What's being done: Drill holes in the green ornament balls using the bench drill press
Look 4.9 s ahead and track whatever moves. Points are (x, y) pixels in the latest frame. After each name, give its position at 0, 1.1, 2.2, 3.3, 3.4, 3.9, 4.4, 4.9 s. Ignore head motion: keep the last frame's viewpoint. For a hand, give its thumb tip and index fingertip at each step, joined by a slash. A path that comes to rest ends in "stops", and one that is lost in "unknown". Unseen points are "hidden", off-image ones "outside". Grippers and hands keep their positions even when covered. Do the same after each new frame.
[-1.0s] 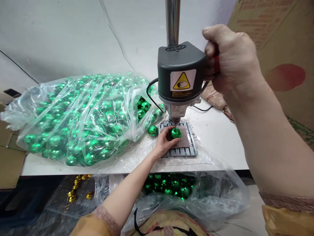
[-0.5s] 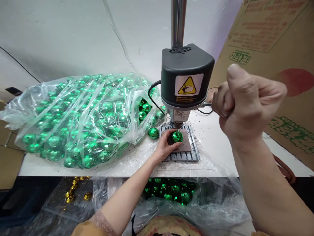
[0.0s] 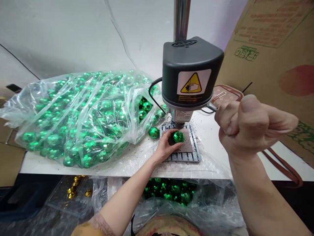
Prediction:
drill press feed lever: (211, 107) (210, 112) (213, 100) (219, 99) (218, 99) (217, 100) (215, 104) (212, 109)
green ornament ball: (154, 133) (154, 133) (154, 132) (175, 133) (177, 134) (178, 137) stops
left hand: (183, 143)/(178, 131) (182, 143)/(177, 131) (153, 144)/(163, 135) (176, 135)/(171, 127) (177, 137)/(172, 127) (182, 142)/(177, 131) stops
right hand: (240, 99)/(237, 133) (214, 131)/(230, 148) (241, 50)/(239, 92) (243, 48)/(238, 94) (243, 49)/(239, 94) (244, 56)/(236, 101) (241, 99)/(238, 132) (227, 119)/(244, 140)

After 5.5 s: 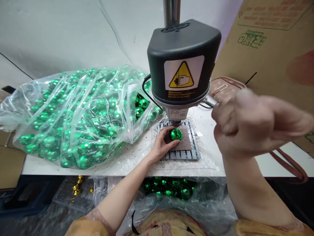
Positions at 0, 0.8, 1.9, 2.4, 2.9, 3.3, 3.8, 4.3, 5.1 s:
drill press feed lever: (210, 102) (210, 97) (211, 97) (212, 97) (212, 97) (211, 99) (209, 104) (208, 108) (212, 98)
green ornament ball: hidden hidden (166, 131) (172, 131) (176, 135) (176, 135) (177, 135) (176, 135) (174, 140)
left hand: (180, 141)/(175, 129) (150, 129)/(156, 123) (162, 126)/(163, 123) (173, 134)/(168, 125) (178, 142)/(174, 129) (180, 140)/(174, 129) (180, 141)/(174, 129) (180, 141)/(174, 130) (178, 144)/(172, 134)
right hand: (232, 91)/(236, 129) (248, 36)/(232, 90) (255, 37)/(237, 96) (252, 39)/(237, 98) (255, 38)/(237, 97) (245, 52)/(236, 106) (240, 101)/(237, 134) (218, 120)/(233, 143) (241, 47)/(237, 98)

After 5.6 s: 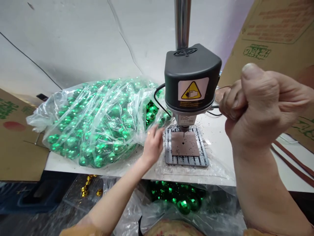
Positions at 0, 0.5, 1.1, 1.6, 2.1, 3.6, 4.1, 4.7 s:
drill press feed lever: (216, 107) (218, 107) (220, 107) (220, 107) (222, 102) (221, 102) (227, 101) (226, 103)
green ornament ball: hidden (163, 122) (178, 139) (181, 138) (181, 137) (179, 134) (180, 136) (184, 140)
left hand: (161, 136)/(166, 129) (168, 128)/(164, 118) (182, 143)/(178, 133) (186, 143)/(180, 133) (186, 142)/(179, 131) (180, 136)/(176, 127) (183, 139)/(178, 129) (189, 146)/(183, 132)
right hand: (240, 71)/(235, 108) (241, 71)/(236, 110) (244, 72)/(240, 112) (242, 71)/(240, 111) (260, 12)/(232, 81) (226, 37)/(232, 75) outside/(232, 71) (253, 20)/(234, 83)

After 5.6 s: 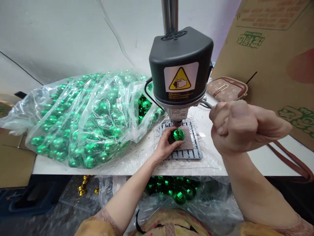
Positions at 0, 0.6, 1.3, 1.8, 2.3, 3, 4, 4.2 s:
drill press feed lever: (207, 105) (207, 107) (207, 105) (206, 100) (209, 98) stops
green ornament ball: (179, 135) (178, 135) (186, 199) hidden hidden hidden hidden hidden
green ornament ball: hidden hidden hidden hidden hidden (168, 130) (177, 134) (179, 135)
left hand: (183, 141)/(177, 129) (183, 142)/(178, 130) (184, 210)/(192, 199) (155, 142)/(161, 140) unknown
right hand: (227, 108)/(229, 133) (213, 125)/(233, 143) (262, 35)/(238, 96) (243, 56)/(229, 104) (237, 58)/(229, 106) (239, 60)/(229, 107) (239, 61)/(233, 107) (237, 60)/(232, 108)

